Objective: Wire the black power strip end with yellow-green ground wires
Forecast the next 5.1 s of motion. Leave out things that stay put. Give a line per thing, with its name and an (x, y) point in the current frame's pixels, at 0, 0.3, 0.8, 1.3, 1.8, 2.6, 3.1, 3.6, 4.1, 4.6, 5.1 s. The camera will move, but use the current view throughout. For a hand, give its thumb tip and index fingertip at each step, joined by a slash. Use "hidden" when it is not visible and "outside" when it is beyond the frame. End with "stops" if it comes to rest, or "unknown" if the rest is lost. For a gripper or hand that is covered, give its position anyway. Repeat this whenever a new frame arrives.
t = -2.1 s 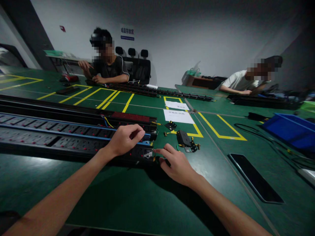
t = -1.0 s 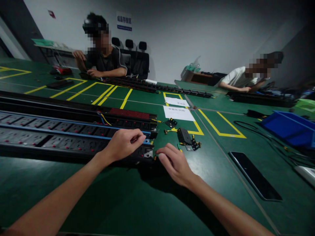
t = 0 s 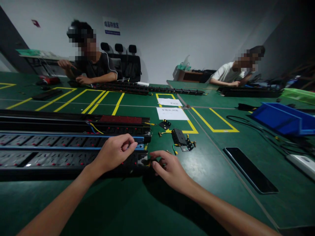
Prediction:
right hand: (155, 162)/(149, 157) (151, 163)/(148, 160) (151, 161)/(152, 165) (150, 164)/(150, 164) (150, 166)/(151, 163) (151, 167)/(151, 164) (151, 167)/(152, 164) (151, 166)/(150, 162) (150, 161)/(155, 170) stops

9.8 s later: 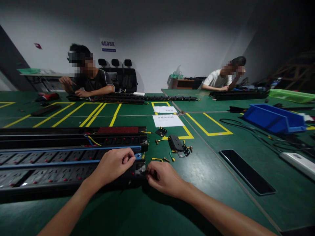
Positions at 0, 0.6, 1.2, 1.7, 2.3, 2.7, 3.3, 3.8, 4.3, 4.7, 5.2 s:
right hand: (150, 178)/(150, 178) (151, 177)/(149, 177) (151, 177)/(150, 177) (152, 169)/(149, 169) (154, 172)/(145, 171) (156, 174)/(145, 174) (156, 170)/(146, 169) (156, 173)/(145, 170) (157, 171)/(145, 171) (156, 174)/(144, 174) (146, 170)/(152, 177)

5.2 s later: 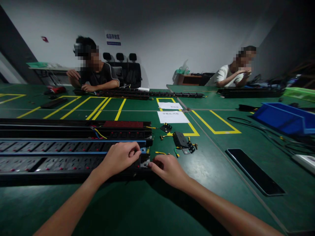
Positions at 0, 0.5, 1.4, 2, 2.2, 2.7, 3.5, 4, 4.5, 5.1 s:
right hand: (151, 164)/(156, 171) (151, 164)/(157, 171) (152, 165)/(150, 164) (151, 165)/(151, 163) (151, 166)/(152, 163) (152, 164)/(152, 164) (178, 137)/(176, 141) (170, 150)/(169, 151) (171, 154)/(167, 153) (167, 157)/(166, 157)

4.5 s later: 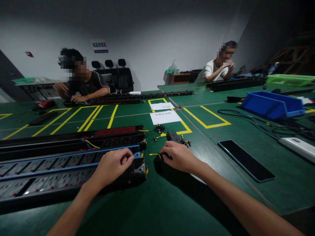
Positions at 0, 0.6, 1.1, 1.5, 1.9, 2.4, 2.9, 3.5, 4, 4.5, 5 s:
short yellow-green ground wire: (156, 154) (153, 161) (148, 158) (146, 161) (145, 161) (147, 161) (148, 162) (147, 159) stops
left hand: (132, 158)/(131, 161) (132, 158)/(130, 161) (136, 161)/(136, 152) (139, 164)/(141, 163) (140, 164)/(139, 168) (142, 165)/(142, 167) (142, 166)/(143, 169) (150, 181)/(146, 159) (150, 178)/(145, 160) (150, 178)/(145, 161) (141, 163)/(143, 162)
right hand: (165, 156)/(161, 155) (162, 160)/(161, 160) (152, 161)/(155, 165) (154, 165)/(155, 166) (150, 166)/(152, 168) (152, 165)/(154, 170) (156, 160)/(153, 164) (153, 160)/(153, 166) (151, 161)/(151, 166) (152, 162)/(151, 167) (151, 164)/(147, 163)

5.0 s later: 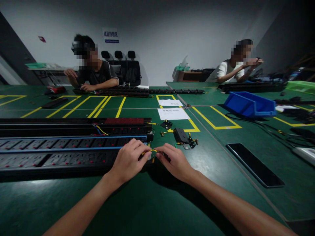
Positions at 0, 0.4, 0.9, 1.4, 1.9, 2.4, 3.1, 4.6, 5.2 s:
right hand: (158, 154)/(154, 153) (158, 154)/(154, 156) (158, 155)/(154, 154) (158, 153)/(159, 159) (159, 154)/(157, 154) (162, 150)/(159, 150) (157, 159)/(156, 159) (154, 161)/(156, 162) (157, 154)/(158, 158)

